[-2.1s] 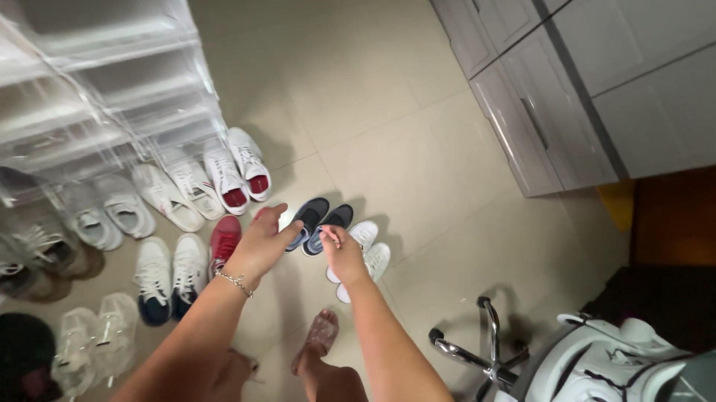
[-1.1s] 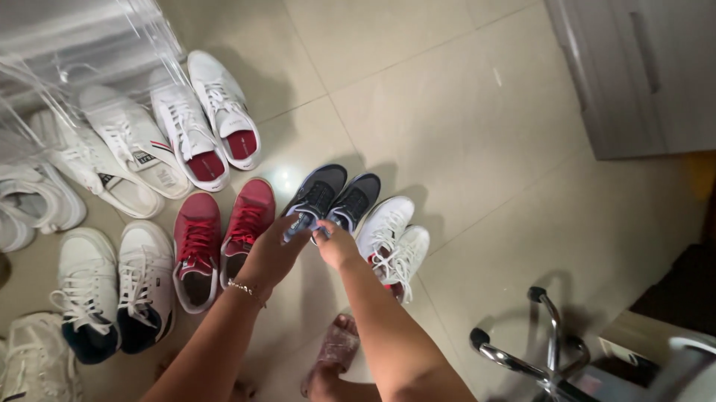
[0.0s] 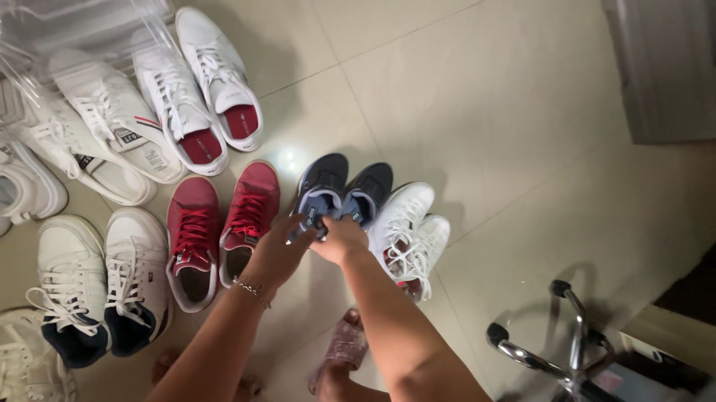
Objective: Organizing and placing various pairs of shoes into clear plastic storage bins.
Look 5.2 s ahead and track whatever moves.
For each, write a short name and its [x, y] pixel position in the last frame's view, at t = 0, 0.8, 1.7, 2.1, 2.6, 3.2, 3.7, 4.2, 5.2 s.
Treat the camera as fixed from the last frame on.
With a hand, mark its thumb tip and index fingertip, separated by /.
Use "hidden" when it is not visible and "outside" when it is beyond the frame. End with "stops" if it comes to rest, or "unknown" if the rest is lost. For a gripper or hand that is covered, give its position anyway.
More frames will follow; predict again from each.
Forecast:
left hand: [314, 232]/[303, 215] [233, 213]/[207, 192] unknown
right hand: [308, 242]/[324, 219] [269, 238]/[308, 201] unknown

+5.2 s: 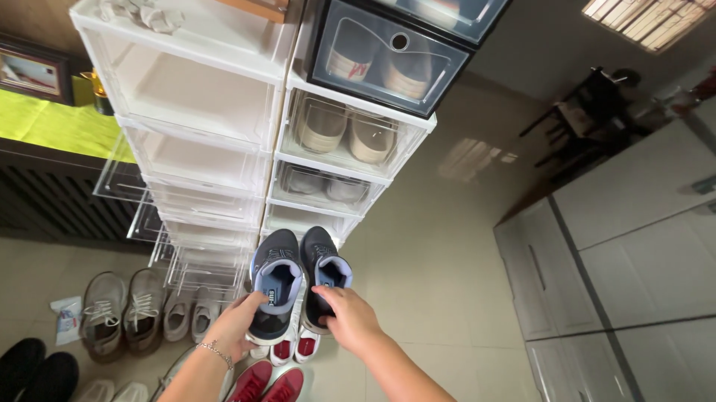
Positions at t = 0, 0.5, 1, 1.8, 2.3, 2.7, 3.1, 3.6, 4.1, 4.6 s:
navy sneaker with lavender lining (left shoe): [275, 283] [283, 240] [286, 224] [291, 210] [293, 207] [293, 206] [292, 204] [295, 198] stops
navy sneaker with lavender lining (right shoe): [324, 274] [320, 230] [317, 213] [315, 200] stops
left hand: [266, 296]/[265, 297] [275, 261]/[267, 261] [279, 242]/[261, 244] [286, 228]/[273, 231] [294, 227]/[275, 225] [299, 237]/[275, 212] [294, 225]/[277, 206] [291, 210]/[284, 204] [289, 208]/[285, 206] [288, 228]/[279, 203]
right hand: [328, 319]/[316, 290] [322, 282]/[314, 257] [319, 261]/[309, 241] [320, 236]/[310, 228] [319, 233]/[313, 223] [320, 231]/[312, 225] [321, 228]/[314, 222] [322, 214]/[315, 202] [317, 211]/[313, 200] [317, 209]/[317, 197]

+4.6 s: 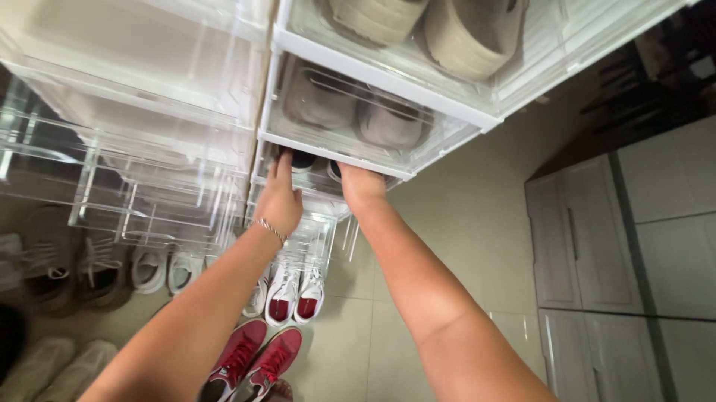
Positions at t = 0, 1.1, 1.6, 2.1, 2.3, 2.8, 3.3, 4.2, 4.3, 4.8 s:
navy sneaker with lavender lining (right shoe): [338, 171] [358, 174] stops
clear plastic shoe bin door: [310, 227] [310, 227] [326, 224] [324, 230] [319, 223] [328, 187] [329, 179] [326, 177] [326, 178] [331, 164]
left hand: [295, 191]/[283, 151] [282, 251]/[277, 210] [286, 251]/[270, 211] [286, 245]/[259, 210] [288, 236]/[260, 202] [299, 193]/[253, 158] [303, 171]/[247, 137] [304, 177]/[247, 143] [305, 182]/[248, 148] [315, 237]/[289, 198]
right hand: [340, 163]/[340, 144] [346, 249]/[361, 216] [363, 246]/[383, 219] [369, 249]/[386, 221] [371, 233]/[388, 212] [378, 201]/[401, 178] [382, 177]/[403, 161] [383, 179]/[401, 168] [381, 184]/[404, 167] [376, 214]/[408, 195]

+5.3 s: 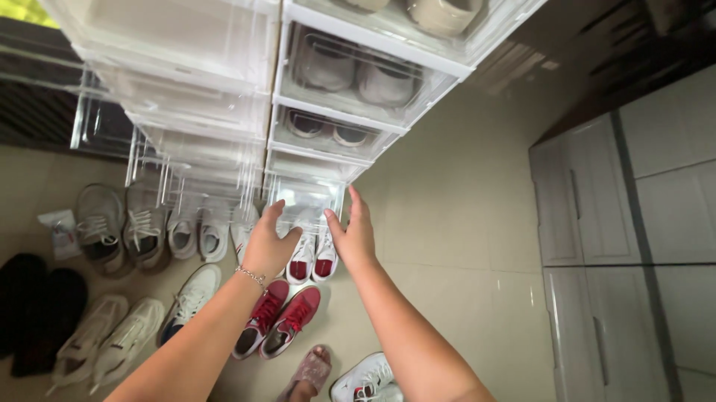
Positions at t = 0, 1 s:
left hand: [299, 231]/[279, 201] [192, 285]/[177, 264]
right hand: [326, 212]/[353, 186] [217, 265]/[223, 243]

